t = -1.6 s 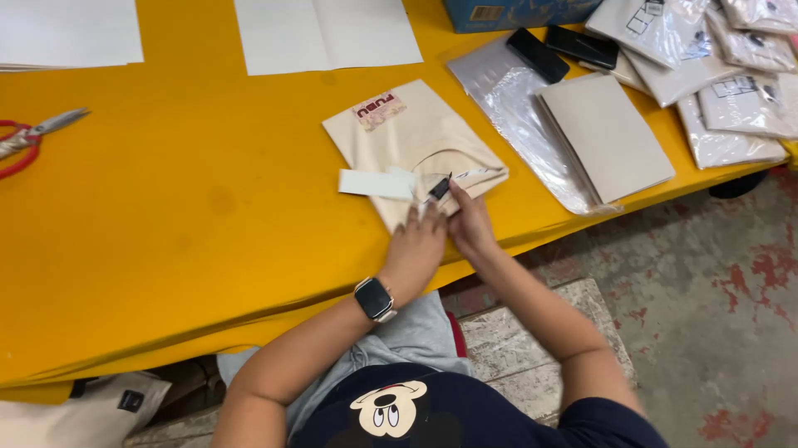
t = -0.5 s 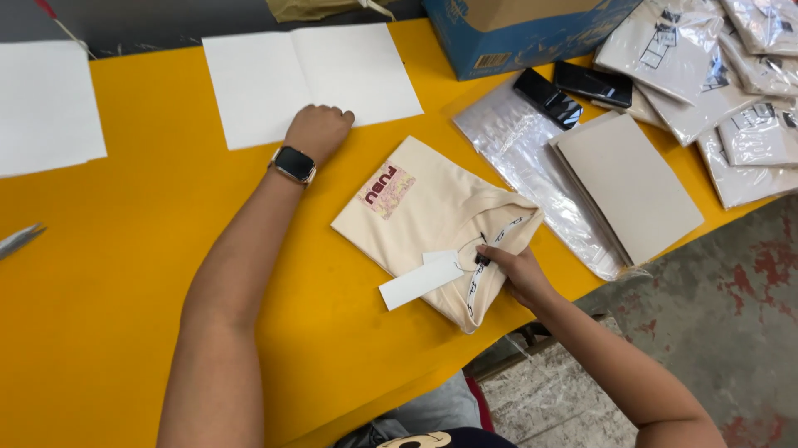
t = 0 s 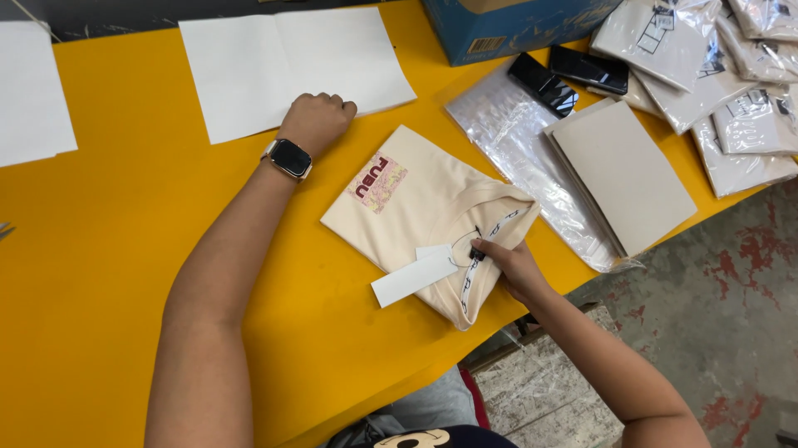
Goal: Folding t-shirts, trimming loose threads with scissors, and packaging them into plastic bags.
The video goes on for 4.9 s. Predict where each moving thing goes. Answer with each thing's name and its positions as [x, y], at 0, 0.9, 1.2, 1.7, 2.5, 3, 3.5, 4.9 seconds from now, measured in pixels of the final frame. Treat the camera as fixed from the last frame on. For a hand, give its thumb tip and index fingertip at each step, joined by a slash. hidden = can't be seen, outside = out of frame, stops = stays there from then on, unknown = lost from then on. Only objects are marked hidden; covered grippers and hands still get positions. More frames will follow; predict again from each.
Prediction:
cream folded t-shirt: [430, 221] [432, 223] [430, 224] [427, 221] [438, 217] [465, 243] [388, 269] [369, 284]
white paper sheet: [295, 72] [302, 63] [287, 68] [294, 72] [295, 61] [268, 323] [239, 315] [241, 314]
left hand: [331, 112]/[341, 107] [324, 112]/[332, 108] [313, 102]/[309, 88] [314, 99]/[314, 94] [269, 71]/[279, 74] [281, 354]/[283, 336] [238, 336]/[232, 295] [233, 336]/[205, 285]
right hand: [471, 239]/[480, 227] [471, 242]/[480, 228] [471, 245]/[477, 231] [468, 240]/[479, 223] [483, 239]/[491, 221] [522, 270]/[505, 259] [448, 275]/[441, 243] [434, 284]/[471, 260]

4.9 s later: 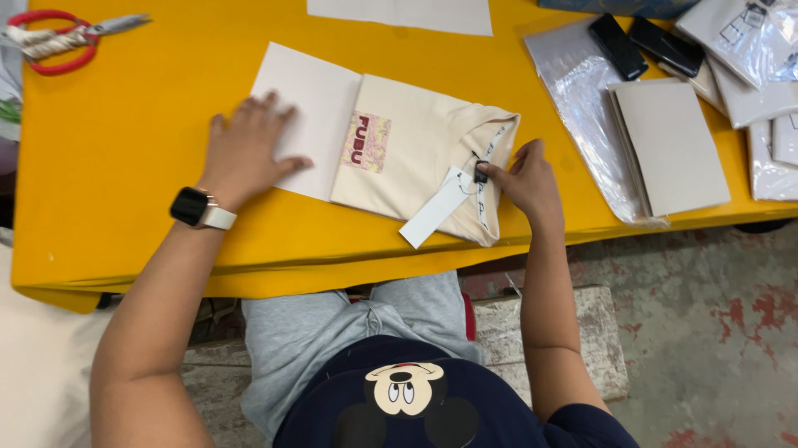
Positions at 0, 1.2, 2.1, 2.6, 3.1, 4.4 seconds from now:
cream folded t-shirt: [424, 158] [437, 167] [417, 166] [423, 173] [433, 181] [421, 176]
white paper sheet: [327, 127] [397, 147] [410, 116] [420, 116] [420, 134] [412, 128]
clear plastic bag: [583, 115] [583, 115] [583, 115] [583, 115] [583, 115] outside
left hand: [305, 159]/[295, 110] [428, 223]/[441, 200] [407, 164]/[424, 147] [426, 136]/[407, 96] [394, 136]/[366, 107] outside
right hand: [482, 169]/[519, 160] [454, 179]/[452, 110] [437, 181]/[441, 139] [412, 96]/[403, 72] [438, 103]/[435, 84] outside

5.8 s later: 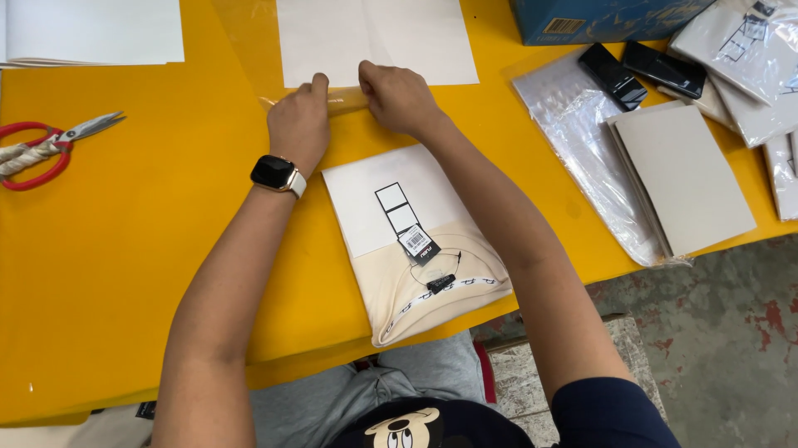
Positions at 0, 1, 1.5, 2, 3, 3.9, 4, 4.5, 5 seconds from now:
cream folded t-shirt: [415, 246] [415, 246] [415, 246] [415, 246] [415, 246] [415, 246] [415, 246] [415, 246] [396, 246]
clear plastic bag: [318, 56] [345, 64] [363, 75] [385, 93] [377, 141] [389, 184] [385, 188] [389, 223] [387, 230]
left hand: [310, 109]/[318, 96] [305, 89]/[306, 89] [305, 112]/[308, 110] [339, 127]/[332, 123] [309, 184]/[310, 185] [370, 297]/[381, 282] [374, 317]/[386, 299] [408, 372]/[428, 352] [457, 363]/[477, 339]
right hand: [379, 96]/[372, 88] [348, 126]/[371, 77] [440, 91]/[427, 90] [462, 149]/[454, 140] [442, 199]/[436, 192] [467, 311]/[471, 254] [465, 304]/[474, 265] [471, 313]/[505, 314] [458, 336]/[445, 315]

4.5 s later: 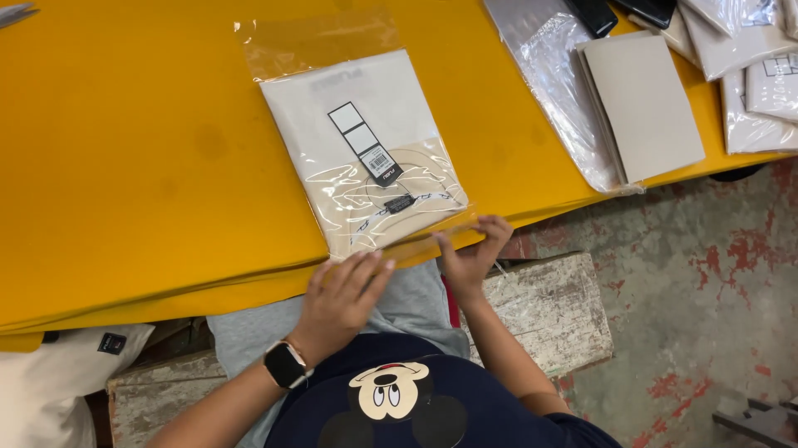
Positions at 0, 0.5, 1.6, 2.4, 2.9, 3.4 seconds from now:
cream folded t-shirt: [364, 152] [362, 157] [346, 125] [345, 131] stops
white paper sheet: [347, 107] [348, 113] [329, 84] [329, 88] stops
clear plastic bag: [355, 134] [352, 139] [353, 149] [353, 155] [355, 158] [363, 159]
left hand: [375, 282]/[395, 262] [423, 273]/[443, 250] [449, 297]/[466, 279] [458, 311]/[470, 292] [458, 312]/[472, 294] [458, 317]/[477, 302]
right hand: [439, 231]/[472, 231] [426, 254]/[414, 234] [387, 229]/[385, 189] [373, 217]/[373, 181] [361, 209]/[362, 162] [411, 247]/[420, 199]

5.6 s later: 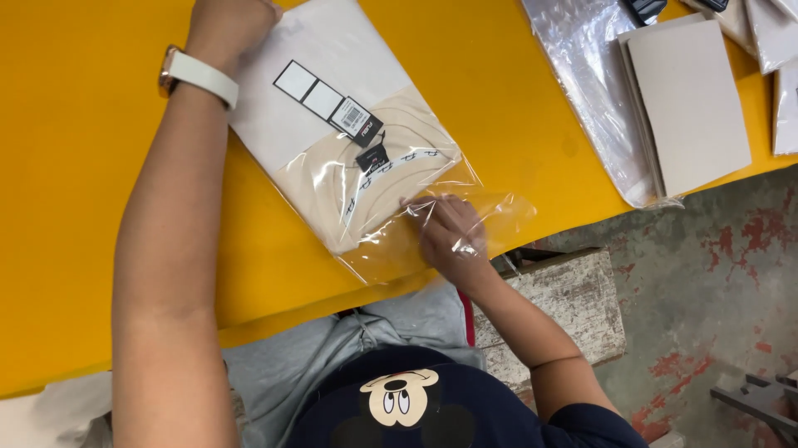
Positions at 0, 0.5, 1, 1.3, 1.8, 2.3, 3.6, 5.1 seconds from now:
cream folded t-shirt: [340, 122] [338, 131] [354, 167] [352, 160] [346, 157] [344, 160] [344, 160] [353, 172]
white paper sheet: [312, 81] [304, 94] [323, 137] [324, 130] [322, 129] [322, 131] [315, 132] [343, 111]
clear plastic bag: [355, 139] [342, 133] [320, 122] [304, 105] stops
right hand: [416, 216]/[407, 210] [429, 219]/[423, 215] [501, 204]/[494, 201] [484, 184]/[483, 182] [476, 174]/[479, 179] [478, 176]/[478, 177] [492, 167]/[492, 161] [471, 171]/[472, 174]

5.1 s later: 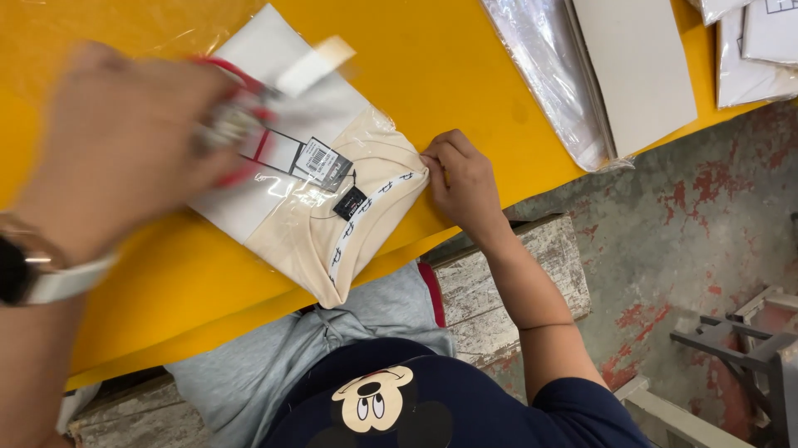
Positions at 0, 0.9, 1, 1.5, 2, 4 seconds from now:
cream folded t-shirt: [293, 168] [284, 157] [283, 158] [283, 159] [276, 163] [289, 168]
red-handled scissors: [256, 106] [382, 156] [383, 157] [362, 179] [368, 184] hidden
left hand: [227, 128]/[206, 105] [353, 156]/[343, 160] [359, 154]/[350, 158] [324, 180]/[317, 194] [338, 190]/[332, 195] unknown
right hand: [425, 156]/[427, 159] [438, 141]/[437, 144] [439, 139]/[438, 144] [430, 151]/[430, 153] [428, 154]/[430, 154] [426, 243]/[422, 215]

